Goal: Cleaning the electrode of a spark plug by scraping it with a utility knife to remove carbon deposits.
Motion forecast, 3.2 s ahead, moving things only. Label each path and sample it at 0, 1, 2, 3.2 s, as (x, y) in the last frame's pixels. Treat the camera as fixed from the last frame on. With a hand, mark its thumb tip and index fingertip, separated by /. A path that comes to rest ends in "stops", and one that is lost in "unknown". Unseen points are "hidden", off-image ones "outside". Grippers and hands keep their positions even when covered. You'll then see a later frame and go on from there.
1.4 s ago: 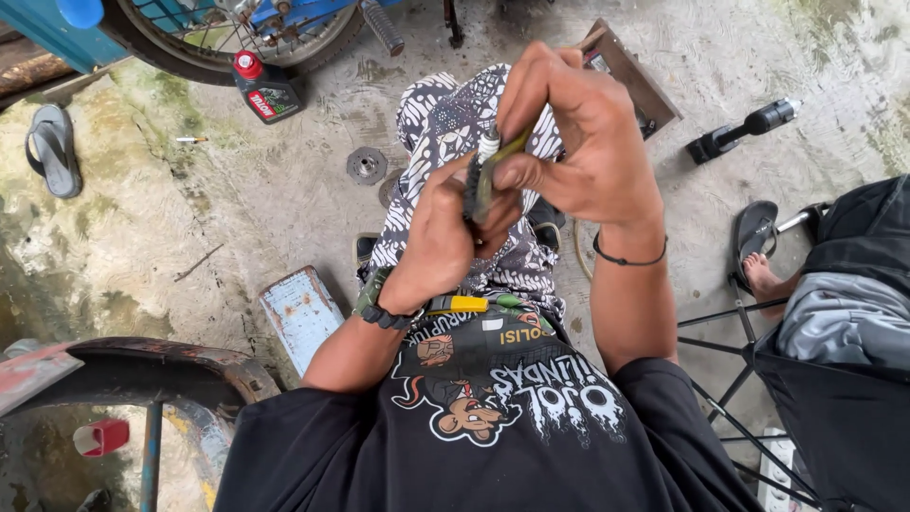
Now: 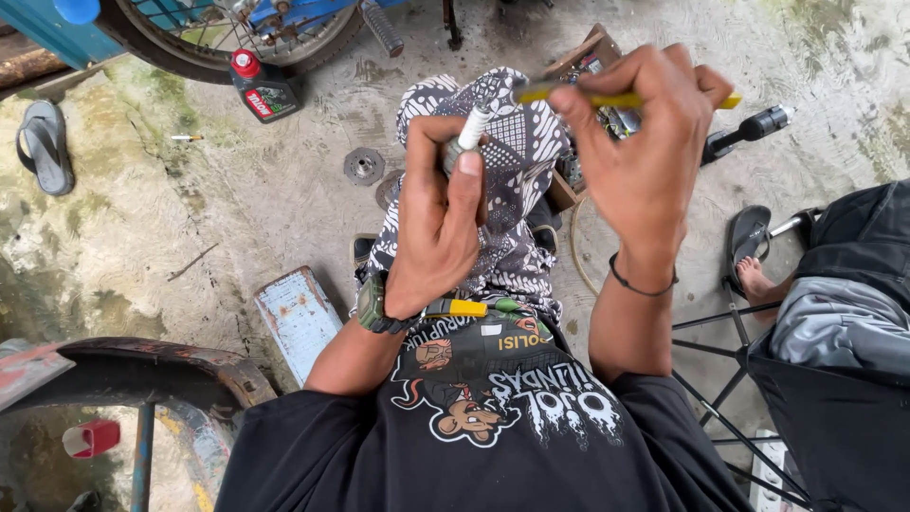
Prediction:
spark plug: (466, 142) (477, 147) (459, 128) (396, 115)
yellow-handled wire brush: (614, 100) (553, 148) (471, 284) (434, 277)
yellow utility knife: (458, 307) (458, 307) (458, 307) (517, 166)
left hand: (471, 154)/(480, 147) (490, 167)/(466, 147) (446, 142)/(484, 124) (395, 122)/(420, 117)
right hand: (550, 95)/(589, 95) (509, 141)/(532, 144) (450, 328)/(457, 308) (555, 222)/(526, 192)

